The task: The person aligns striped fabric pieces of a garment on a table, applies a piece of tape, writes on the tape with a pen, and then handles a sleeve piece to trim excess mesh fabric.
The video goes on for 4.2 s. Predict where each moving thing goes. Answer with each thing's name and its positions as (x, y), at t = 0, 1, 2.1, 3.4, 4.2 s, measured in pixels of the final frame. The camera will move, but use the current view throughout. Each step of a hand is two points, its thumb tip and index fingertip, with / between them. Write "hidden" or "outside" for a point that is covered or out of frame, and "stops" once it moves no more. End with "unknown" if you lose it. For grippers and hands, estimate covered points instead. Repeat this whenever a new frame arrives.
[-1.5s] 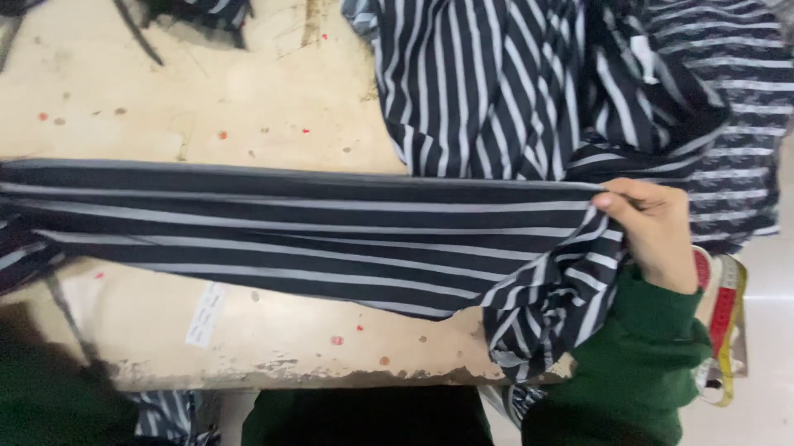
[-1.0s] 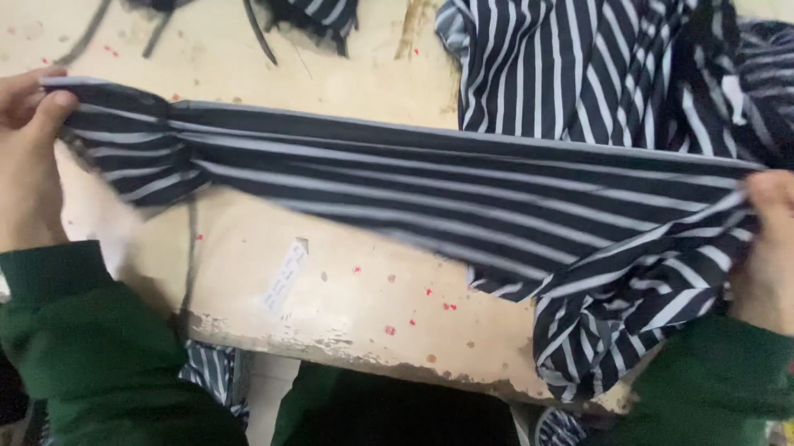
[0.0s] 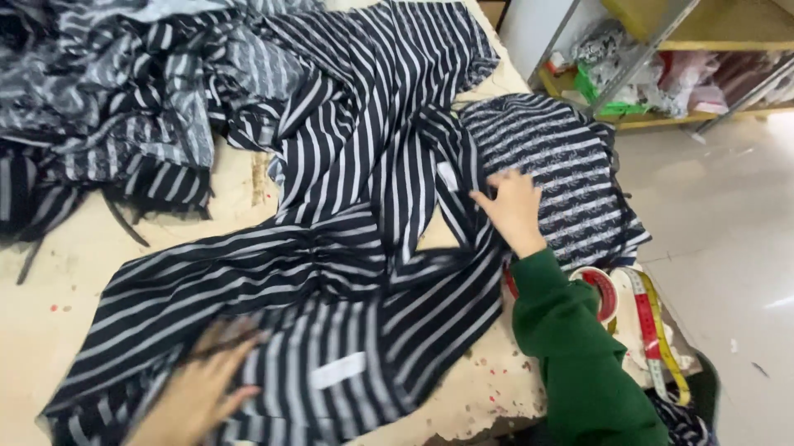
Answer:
black and white striped garment: (316, 285) (213, 283) (203, 294) (245, 290) (256, 301)
left hand: (254, 390)/(254, 338) (107, 425)/(93, 372) (285, 341)/(279, 330) (252, 327)/(268, 320) (213, 320)/(221, 319)
right hand: (470, 184)/(490, 180) (503, 272)/(510, 241) (386, 319)/(376, 325) (506, 307)/(519, 280) (515, 305)/(515, 316)

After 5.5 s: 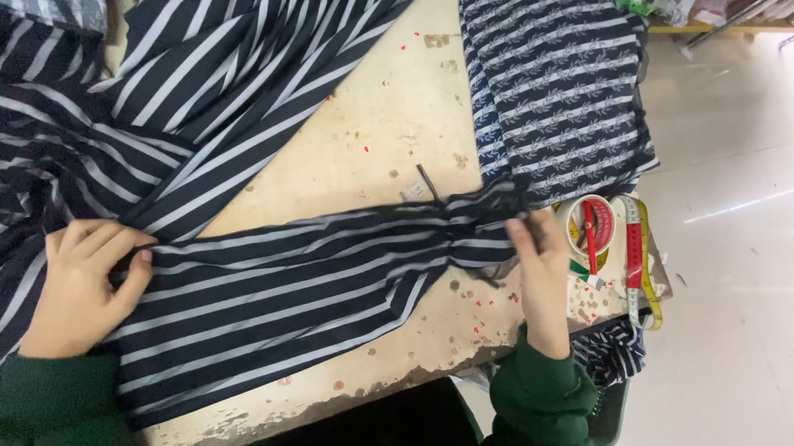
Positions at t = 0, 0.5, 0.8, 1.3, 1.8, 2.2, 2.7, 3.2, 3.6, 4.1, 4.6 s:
black and white striped garment: (192, 242) (61, 254) (63, 245) (61, 242) (57, 244) (57, 244) (59, 238) (63, 231) (103, 253) (199, 224) (221, 224)
left hand: (145, 256)/(153, 252) (333, 303)/(334, 284) (302, 294)/(316, 283) (258, 283)/(289, 272) (278, 278)/(298, 269) (258, 299)/(282, 269) (237, 281)/(296, 261) (223, 283)/(283, 253) (186, 313)/(188, 279) (163, 346)/(145, 307) (194, 263)/(192, 273)
right hand: (510, 223)/(510, 218) (359, 315)/(357, 293) (391, 270)/(392, 258) (389, 249)/(373, 243) (379, 268)/(376, 269) (407, 255)/(398, 246) (392, 246)/(359, 242) (428, 232)/(432, 230) (499, 261)/(491, 220) (655, 253)/(644, 237) (663, 243)/(649, 235)

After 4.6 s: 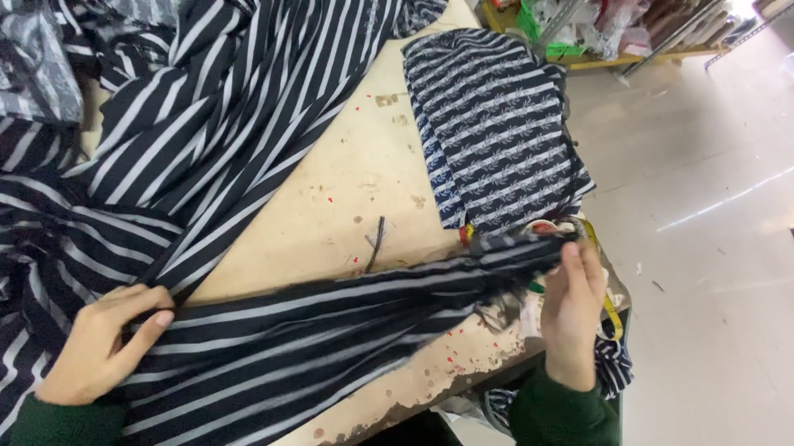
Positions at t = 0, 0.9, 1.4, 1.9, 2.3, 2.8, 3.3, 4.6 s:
black and white striped garment: (192, 273) (201, 282) (212, 297) (223, 303) (238, 305) (202, 314) (243, 294) (222, 280)
left hand: (170, 313)/(168, 323) (167, 315)/(161, 326) (163, 312)/(158, 322) (165, 310)/(159, 325) (187, 309)/(182, 309) (467, 285)/(458, 278) (477, 252)/(479, 254) (419, 283)/(418, 270)
right hand: (571, 248)/(562, 243) (497, 281)/(488, 268) (541, 278)/(527, 280) (522, 303)/(532, 298) (512, 289)/(505, 292) (518, 304)/(510, 305) (577, 356)/(516, 346) (525, 314)/(500, 313)

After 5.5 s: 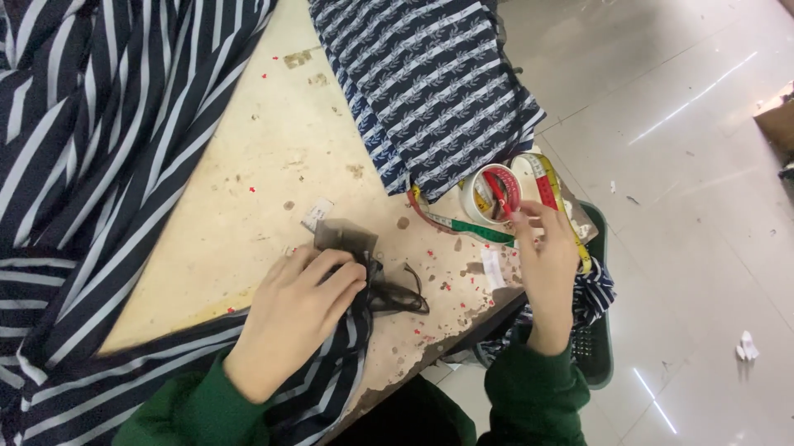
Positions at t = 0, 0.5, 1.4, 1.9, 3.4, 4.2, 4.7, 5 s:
black and white striped garment: (105, 297) (98, 295) (79, 325) (82, 311) (31, 315) outside outside outside
roll of white tape: (491, 195) (470, 220) (463, 231) stops
red pen: (500, 198) (475, 229) (483, 242) stops
folded leaf-patterned striped fabric: (424, 84) (424, 84) (411, 74) (418, 88) (397, 80) (387, 86) stops
green-handled thread snips: hidden hidden hidden hidden hidden (557, 128) (316, 311) (310, 311)
left hand: (360, 284)/(358, 280) (340, 271)/(340, 265) (318, 265)/(320, 261) (300, 284)/(306, 273) (278, 283)/(271, 293) (257, 291)/(263, 298) (246, 304)/(248, 307) (245, 303)/(255, 306)
right hand: (516, 215)/(513, 211) (478, 242)/(469, 231) (496, 101)/(461, 82) (306, 299)/(295, 267) (518, 115)/(515, 126) (558, 142)/(556, 123) (308, 314)/(305, 289) (303, 310)/(299, 288)

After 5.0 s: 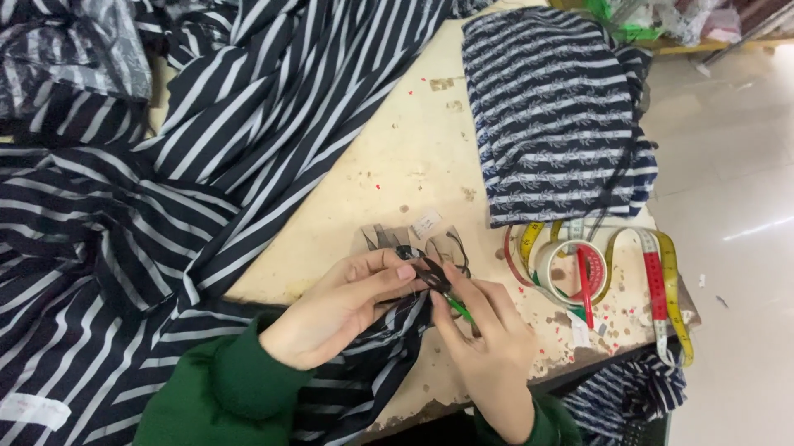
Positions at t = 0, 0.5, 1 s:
black and white striped garment: (186, 266) (223, 270) (112, 298)
green-handled thread snips: (447, 295) (614, 291) (593, 269)
left hand: (404, 270)/(409, 276) (401, 261)/(410, 234) (231, 292)/(244, 279)
right hand: (439, 293)/(445, 273) (593, 280)/(611, 276) (567, 250)/(585, 241)

